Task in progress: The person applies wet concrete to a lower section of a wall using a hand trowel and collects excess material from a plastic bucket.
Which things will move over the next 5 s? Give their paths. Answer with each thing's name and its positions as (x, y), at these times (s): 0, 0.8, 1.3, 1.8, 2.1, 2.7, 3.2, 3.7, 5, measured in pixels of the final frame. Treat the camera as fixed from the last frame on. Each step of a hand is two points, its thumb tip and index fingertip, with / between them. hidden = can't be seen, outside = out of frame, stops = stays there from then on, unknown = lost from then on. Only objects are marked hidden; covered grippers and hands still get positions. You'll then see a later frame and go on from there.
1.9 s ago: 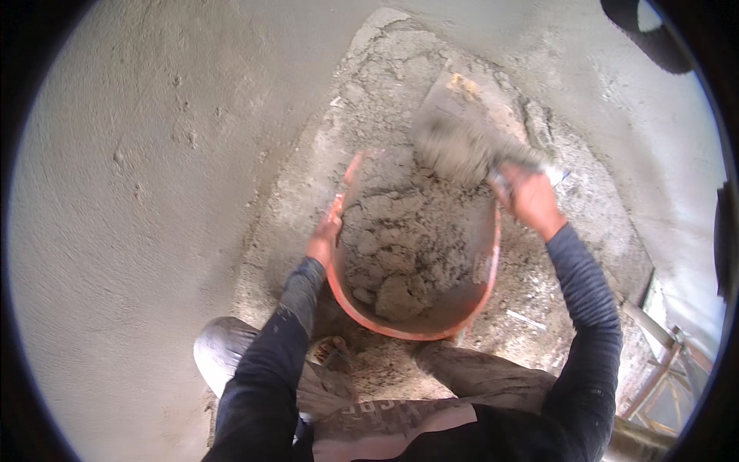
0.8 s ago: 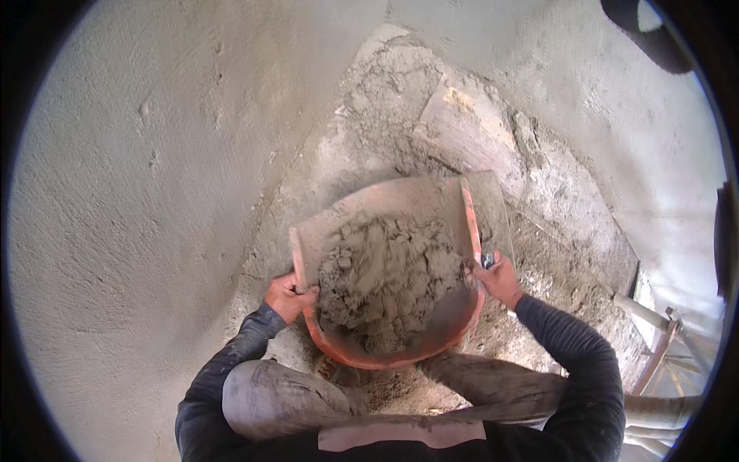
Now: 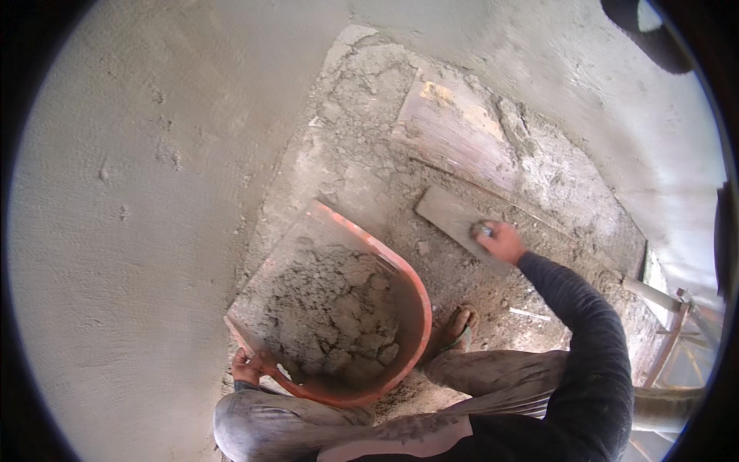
flat metal hand trowel: (464, 228) (449, 194) (466, 180) (470, 225) (456, 185) (397, 135) (408, 125) (395, 124) (374, 98)
left hand: (260, 356)/(256, 351) (364, 427)/(371, 391) (361, 425)/(373, 394) (355, 428)/(374, 403) (352, 425)/(368, 402) (367, 421)/(381, 398) (362, 419)/(373, 400) (362, 423)/(372, 406) (347, 427)/(362, 402)
right hand: (483, 240)/(485, 238) (463, 202)/(471, 199) (455, 173)/(471, 163) (448, 204)/(468, 200) (437, 173)/(458, 165) (399, 120)/(409, 123) (395, 115)/(414, 114) (393, 112)/(408, 107) (359, 94)/(385, 98)

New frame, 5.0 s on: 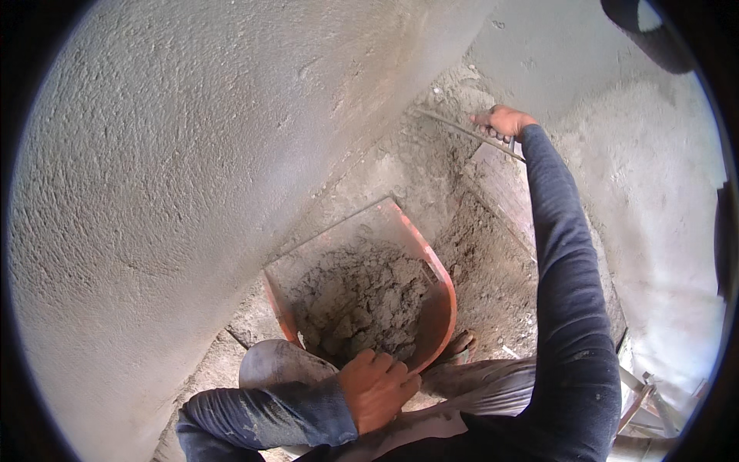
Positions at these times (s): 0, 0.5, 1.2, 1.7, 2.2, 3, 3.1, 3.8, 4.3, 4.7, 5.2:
flat metal hand trowel: (471, 135) (460, 189) (454, 125) (462, 119) (450, 237) (455, 202) (446, 223) (461, 135) (471, 181) (521, 168) (430, 175)
left hand: (397, 398)/(418, 376) (391, 392)/(412, 372) (389, 397)/(410, 374) (394, 404)/(417, 379) (374, 420)/(402, 394) (391, 424)/(415, 393) (392, 424)/(419, 391) (139, 276)/(64, 293) (138, 271)/(63, 288) (129, 271)/(61, 289) (135, 274)/(62, 293)
right hand: (464, 127)/(477, 139) (468, 171)/(469, 182) (458, 142)/(456, 128) (465, 138)/(461, 135) (454, 231)/(464, 236) (450, 222)/(454, 212) (442, 237)/(447, 228) (469, 126)/(468, 135) (462, 203)/(469, 201) (503, 161)/(512, 170) (436, 160)/(434, 170)

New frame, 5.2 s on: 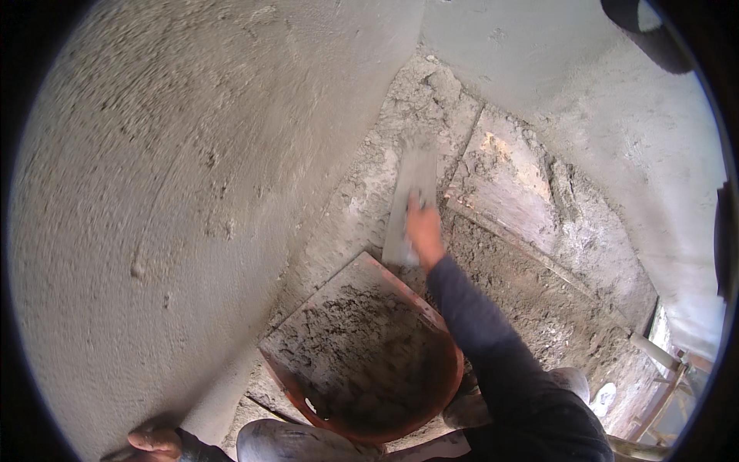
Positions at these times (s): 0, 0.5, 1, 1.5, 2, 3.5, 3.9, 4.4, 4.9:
flat metal hand trowel: (411, 206) (424, 151) (449, 171) (493, 146) (393, 223) (496, 165) (454, 146) (497, 113) (451, 129)
right hand: (413, 187)/(415, 196) (432, 125)/(436, 141) (449, 202)/(456, 198) (475, 158)/(489, 148) (397, 199)/(389, 213) (485, 187)/(497, 184) (455, 160)/(464, 155) (480, 126)/(494, 125) (439, 150)/(449, 150)

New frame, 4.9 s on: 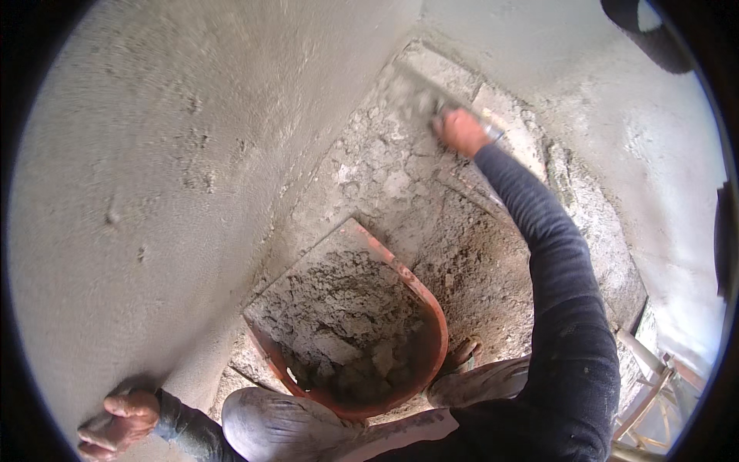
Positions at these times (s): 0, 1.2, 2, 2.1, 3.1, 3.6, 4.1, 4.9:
flat metal hand trowel: (448, 102) (470, 264) (400, 210) (401, 216) (398, 192) (411, 160) (455, 79) (450, 228)
left hand: (108, 403)/(78, 427) (112, 399)/(82, 427) (113, 382)/(76, 411) (112, 382)/(76, 410) (114, 375)/(79, 405) (114, 381)/(78, 408) (114, 387)/(78, 413) (110, 382)/(81, 420)
right hand: (435, 122)/(445, 122) (483, 265)/(486, 262) (395, 232)/(413, 221) (401, 245)/(416, 233) (399, 215)/(409, 204) (377, 163)/(388, 165) (435, 88)/(445, 90) (451, 230)/(461, 228)

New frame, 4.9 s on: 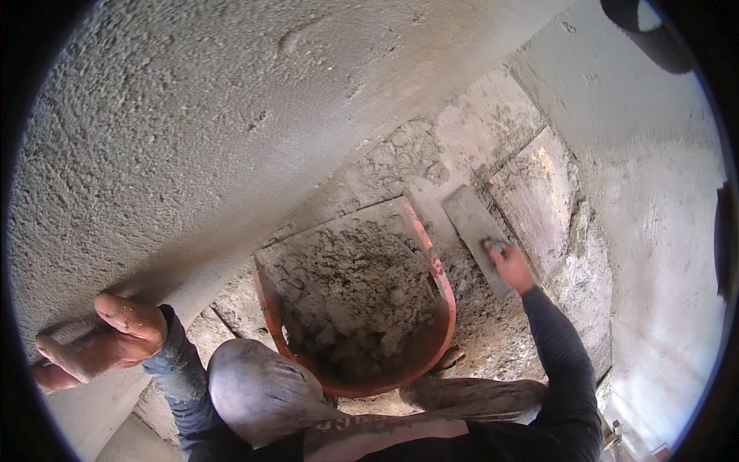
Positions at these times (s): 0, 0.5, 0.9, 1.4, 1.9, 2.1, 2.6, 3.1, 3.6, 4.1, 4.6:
flat metal hand trowel: (482, 238) (460, 199) (462, 224) (423, 185) (443, 211) (487, 253) (438, 179) (506, 140) (451, 177) (470, 158) (534, 110)
left hand: (99, 290)/(38, 339) (115, 281)/(37, 313) (114, 278)/(37, 314) (119, 285)/(33, 320) (123, 290)/(41, 317) (114, 291)/(44, 333) (118, 281)/(42, 312) (115, 287)/(39, 313) (118, 287)/(41, 316) (117, 291)/(42, 320) (118, 291)/(51, 330)
right hand: (484, 240)/(489, 242) (452, 200)/(461, 200) (474, 232)/(477, 229) (419, 183)/(426, 181) (459, 221)/(460, 209) (488, 259)/(494, 251) (447, 191)/(456, 191) (482, 134)/(493, 146) (437, 194)/(449, 188) (459, 158)/(470, 158) (528, 114)/(530, 119)

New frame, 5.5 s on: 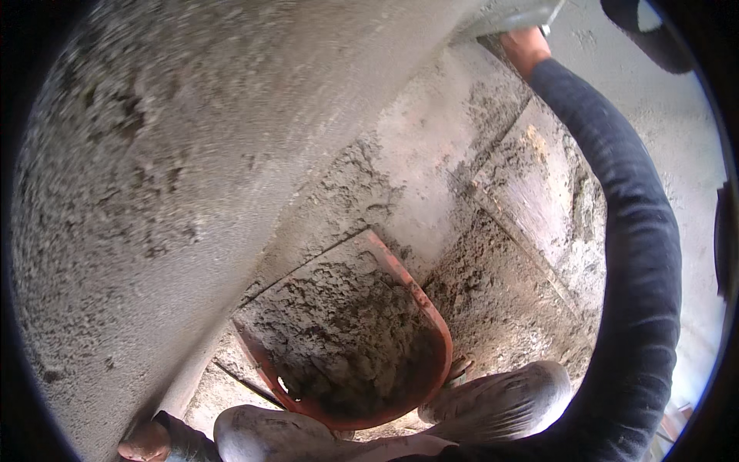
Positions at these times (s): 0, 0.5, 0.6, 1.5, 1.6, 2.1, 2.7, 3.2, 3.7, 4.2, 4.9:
orange plastic scoop bucket: (346, 333) (346, 333) (346, 333) (346, 333) (346, 333) (346, 333) (351, 317) (357, 320) (344, 312) (346, 325) (407, 303)
flat metal hand trowel: (508, 21) (536, 77) (518, 80) (463, 251) (448, 247) (410, 210) (406, 218) (380, 226) (439, 263) (451, 301) (518, 336)
right hand: (515, 47)/(518, 44) (531, 96)/(537, 94) (500, 92)/(513, 95) (471, 255)/(473, 257) (455, 247)/(460, 248) (395, 243)/(411, 226) (419, 229)/(416, 215) (393, 242)/(399, 231) (414, 296)/(435, 273) (445, 340)/(444, 330) (491, 359)/(491, 356)

